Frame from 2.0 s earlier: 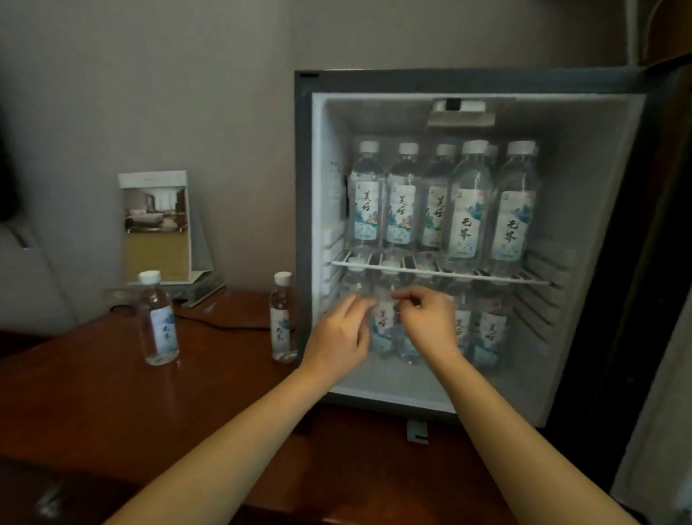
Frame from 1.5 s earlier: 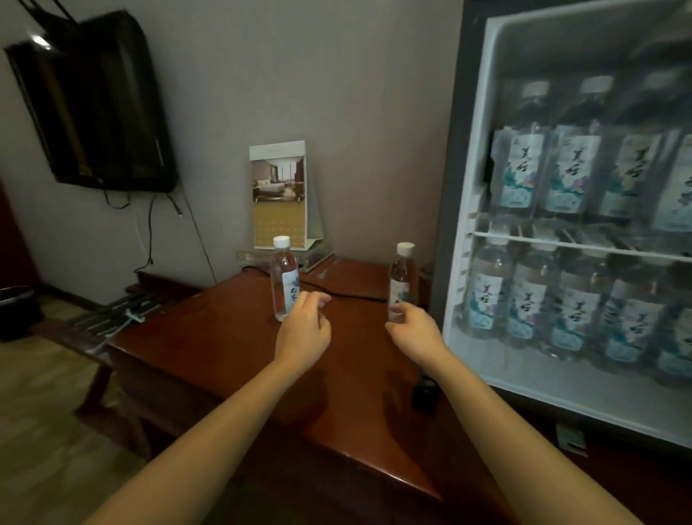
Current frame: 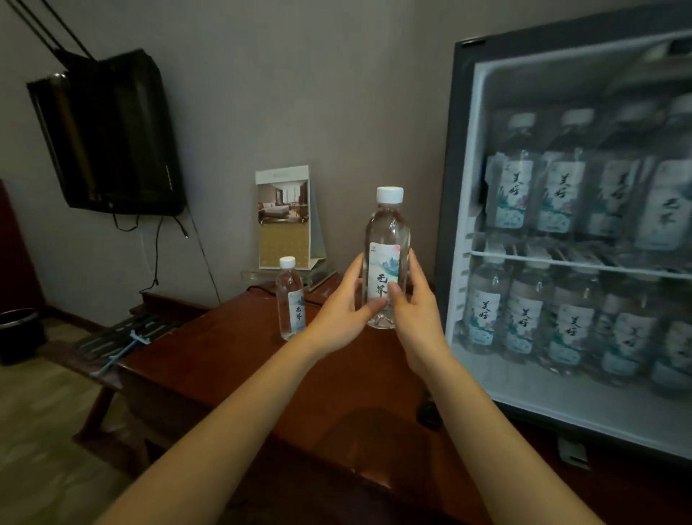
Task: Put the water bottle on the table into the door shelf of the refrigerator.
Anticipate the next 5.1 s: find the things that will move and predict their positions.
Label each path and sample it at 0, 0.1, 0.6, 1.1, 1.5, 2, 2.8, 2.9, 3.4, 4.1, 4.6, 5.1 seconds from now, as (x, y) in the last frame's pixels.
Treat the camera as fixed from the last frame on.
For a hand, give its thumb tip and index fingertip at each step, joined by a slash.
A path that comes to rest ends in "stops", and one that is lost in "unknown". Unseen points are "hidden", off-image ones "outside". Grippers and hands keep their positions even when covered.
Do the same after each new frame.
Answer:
clear water bottle with white cap: (386, 258) (408, 249) (579, 188) (594, 186) (597, 188) stops
clear water bottle with white cap: (290, 300) (290, 300) (290, 300) (290, 300) (290, 300) (290, 300) (290, 300) (291, 299) (311, 303) (496, 169) (530, 181) (541, 184)
left hand: (391, 296)/(379, 245) (414, 290)/(401, 235) (588, 230)/(558, 176) (593, 224)/(569, 184) (594, 233)/(570, 213) (369, 256)/(380, 243) (307, 327)/(285, 313) (306, 326)/(290, 314) (320, 333)/(317, 320) (509, 225)/(486, 189) (529, 212)/(517, 181) (529, 215)/(512, 185)
right hand: (390, 282)/(406, 243) (413, 275)/(427, 239) (584, 217)/(603, 192) (611, 223)/(618, 213) (617, 226)/(617, 217) (448, 253)/(441, 242) (314, 334)/(311, 305) (303, 335)/(303, 301) (318, 322)/(318, 295) (499, 229)/(512, 185) (538, 209)/(553, 191) (541, 226)/(561, 212)

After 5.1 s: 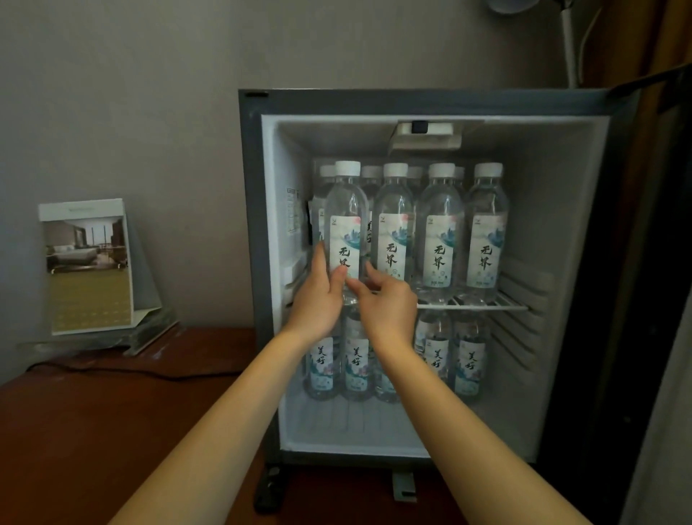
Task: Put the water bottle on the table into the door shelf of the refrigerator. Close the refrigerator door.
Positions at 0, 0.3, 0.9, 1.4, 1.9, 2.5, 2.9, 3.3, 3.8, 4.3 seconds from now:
dark gray mini fridge door: (651, 325) (651, 325) (651, 325) (651, 325) (651, 325) (651, 325) outside outside hidden outside
left hand: (342, 261)/(327, 231) (343, 262)/(338, 243) (351, 267)/(331, 247) (413, 372)/(404, 330) outside outside outside outside unknown
right hand: (352, 272)/(369, 256) (352, 276)/(371, 265) (375, 296)/(373, 265) (455, 368)/(443, 363) outside unknown

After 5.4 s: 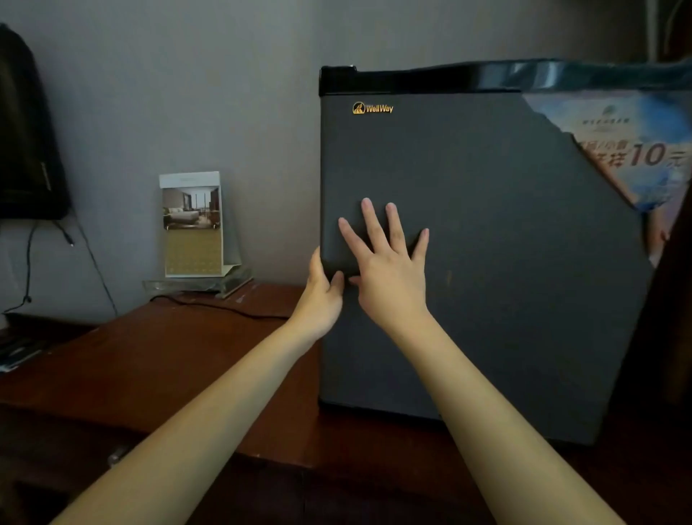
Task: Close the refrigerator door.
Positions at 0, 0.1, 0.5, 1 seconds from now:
left hand: (343, 267)/(327, 235) (342, 268)/(325, 237) (340, 267)/(327, 240) (333, 298)/(328, 300)

